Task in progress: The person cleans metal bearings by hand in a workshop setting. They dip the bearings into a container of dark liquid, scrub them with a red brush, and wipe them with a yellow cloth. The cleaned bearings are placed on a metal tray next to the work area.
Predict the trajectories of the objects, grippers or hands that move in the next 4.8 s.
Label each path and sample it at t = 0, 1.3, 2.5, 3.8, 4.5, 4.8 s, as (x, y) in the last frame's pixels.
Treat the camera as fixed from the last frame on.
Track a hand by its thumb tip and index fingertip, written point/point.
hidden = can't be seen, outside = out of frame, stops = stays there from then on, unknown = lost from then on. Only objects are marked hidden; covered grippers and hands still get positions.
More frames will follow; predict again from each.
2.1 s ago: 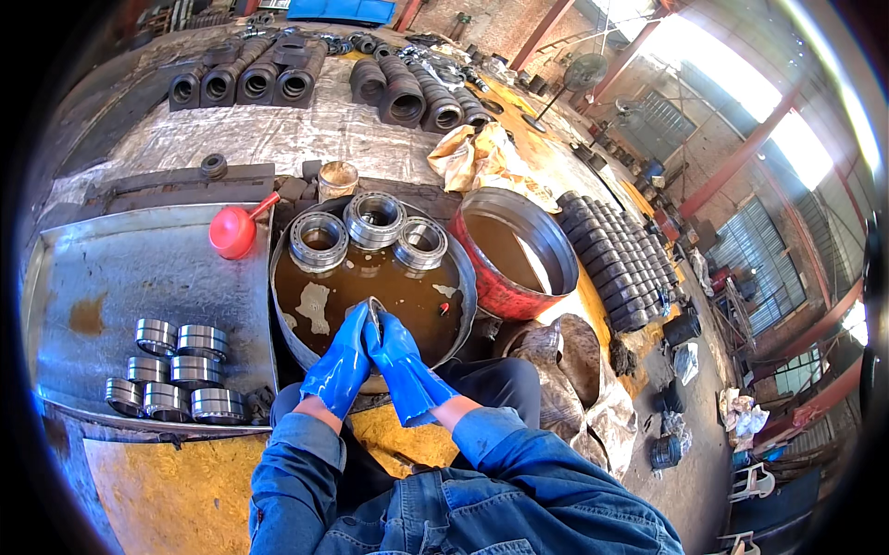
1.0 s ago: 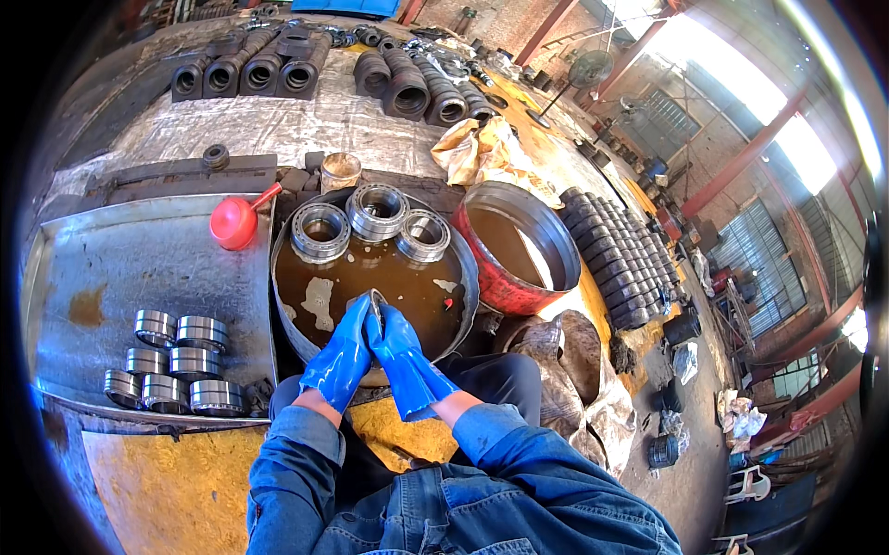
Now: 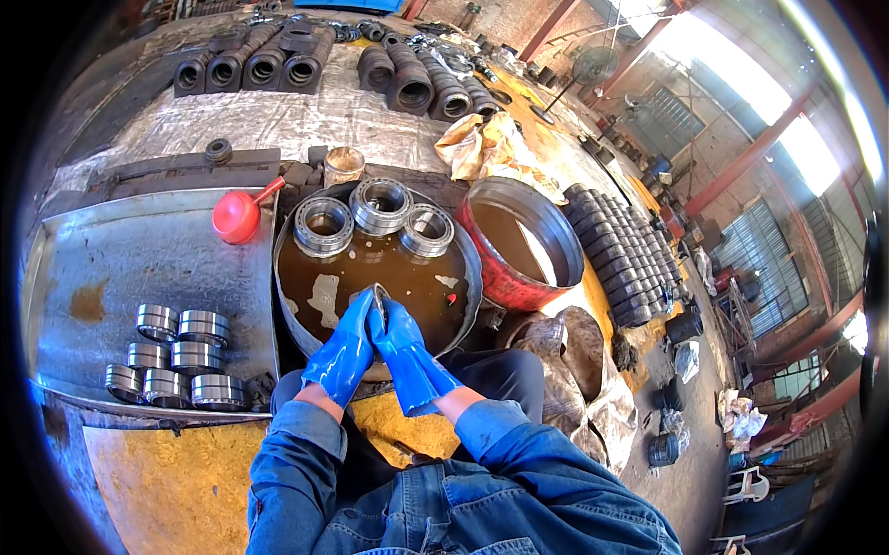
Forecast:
steel roller bearing: (379, 307) (372, 305) (377, 306) (217, 359) (221, 363) (229, 355)
left hand: (364, 291)/(371, 294) (364, 286)/(370, 292) (360, 289)/(374, 301) (221, 345)/(220, 340) (219, 357)/(227, 343) (207, 333)/(210, 325)
right hand: (371, 311)/(381, 299) (366, 309)/(376, 298) (366, 304)/(371, 296) (225, 357)/(230, 356) (217, 349)/(220, 350) (239, 307)/(232, 315)

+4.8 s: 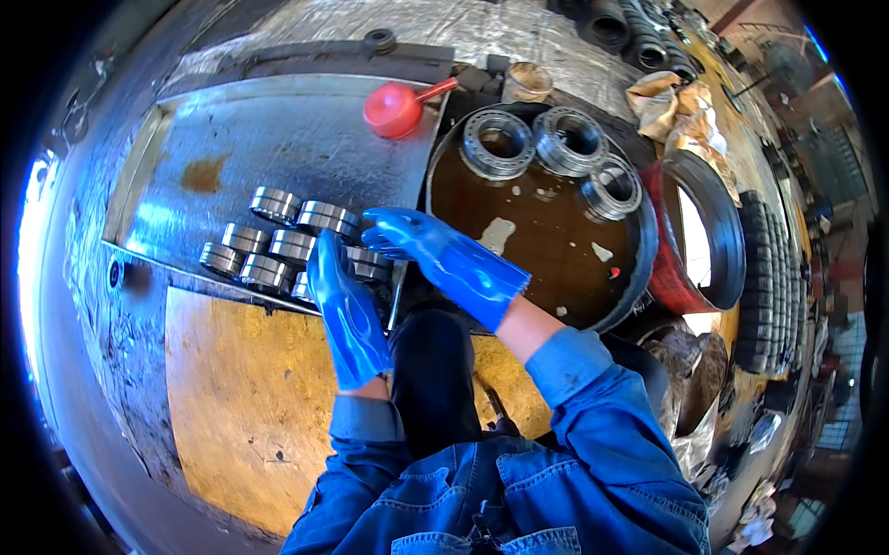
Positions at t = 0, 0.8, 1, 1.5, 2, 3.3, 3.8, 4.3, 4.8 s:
steel roller bearing: (572, 137) (576, 138) (570, 135) (568, 186) (528, 264) (513, 261) stops
left hand: (335, 237)/(341, 226) (519, 218)/(519, 223) (515, 216)/(516, 222) (527, 184)/(538, 195) (541, 206)/(555, 220) (521, 268)/(484, 235) stops
right hand: (382, 219)/(371, 223) (558, 170)/(567, 132) (554, 159)/(557, 134) (556, 178)/(550, 178) (525, 252)/(517, 244) (481, 280)/(478, 260) (491, 291)/(481, 274) (485, 295)/(474, 287) (500, 284)/(486, 284)

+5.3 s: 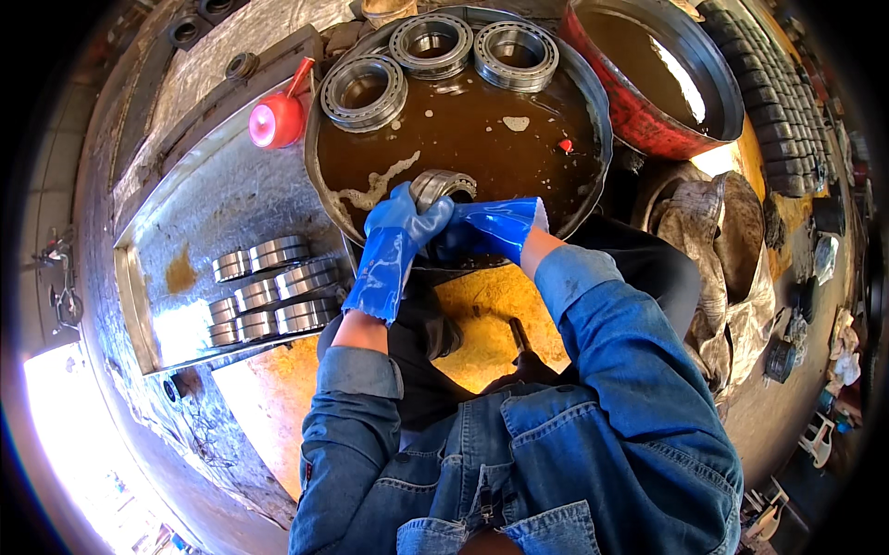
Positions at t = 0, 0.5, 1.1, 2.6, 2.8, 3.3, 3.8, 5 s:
left hand: (449, 205)/(412, 194) (450, 203)/(407, 191) (448, 203)/(410, 192) (450, 203)/(410, 191) (453, 200)/(415, 188) (451, 202)/(415, 190) (451, 201)/(412, 190) (454, 179)/(424, 184)
right hand: (449, 237)/(436, 233) (443, 235)/(433, 231) (439, 232)/(431, 234) (441, 232)/(428, 227) (446, 235)/(433, 216) (440, 231)/(427, 215) (436, 226)/(423, 214) (445, 227)/(440, 219)

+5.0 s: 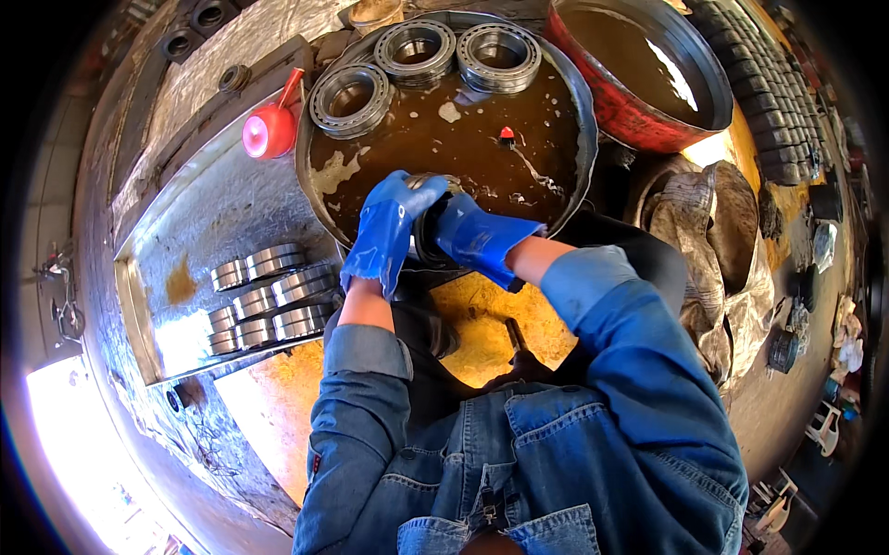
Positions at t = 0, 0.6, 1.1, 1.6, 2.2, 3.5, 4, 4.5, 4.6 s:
steel roller bearing: (431, 215) (418, 207) (418, 219) (410, 214) (416, 217) (432, 211) (430, 214) (440, 205) (431, 213)
left hand: (437, 182)/(410, 189) (439, 220)/(383, 213) (424, 202)/(412, 194) (413, 209)/(387, 202) (428, 206)/(430, 193) (413, 219)/(372, 201) (421, 216)/(379, 198) (425, 210)/(385, 191) (422, 214)/(380, 196)
right hand: (432, 229)/(427, 222) (497, 219)/(487, 204) (482, 220)/(480, 214) (448, 216)/(452, 220) (440, 214)/(441, 215) (408, 197)/(406, 197) (413, 190)/(413, 196) (420, 184)/(418, 184) (418, 189)/(413, 188)

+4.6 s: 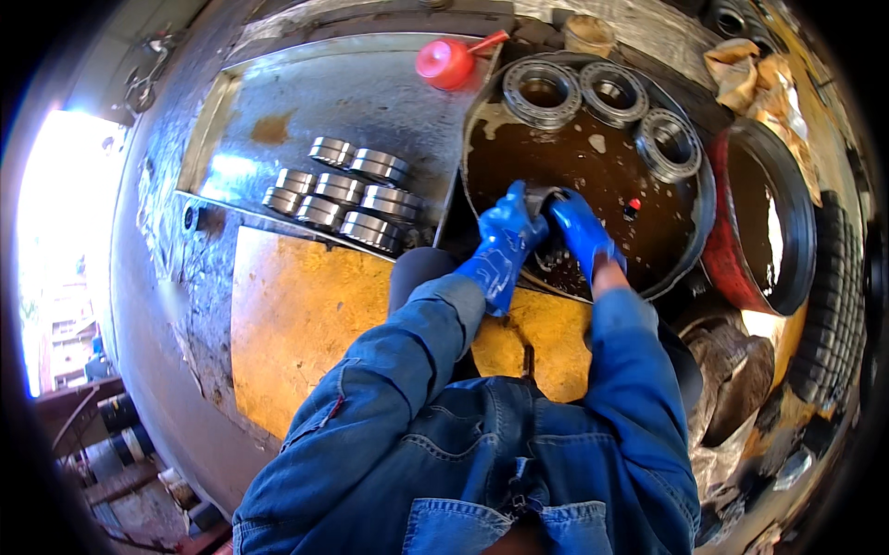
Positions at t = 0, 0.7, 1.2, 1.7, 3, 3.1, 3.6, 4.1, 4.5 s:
steel roller bearing: (550, 225) (550, 220) (542, 217) (539, 210) (539, 218) (538, 219) (548, 220) (541, 220) (540, 220)
right hand: (557, 200)/(550, 195) (547, 233)/(584, 217) (546, 226)/(578, 218) (541, 225)/(568, 211) (550, 206)/(561, 193) (544, 203)/(555, 187) (550, 207)/(551, 198) (547, 202)/(548, 198) (542, 204)/(554, 194)

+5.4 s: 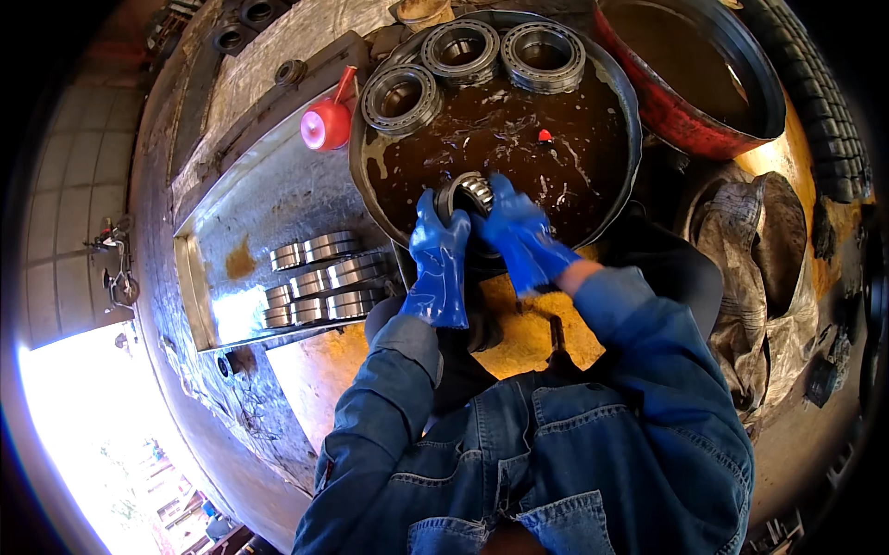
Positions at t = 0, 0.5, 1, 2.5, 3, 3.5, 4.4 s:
right hand: (472, 211)/(492, 180) (472, 212)/(495, 179) (471, 212)/(500, 181) (510, 259)/(517, 254) (475, 212)/(492, 182) (469, 227)/(498, 197) (450, 185)/(460, 172)

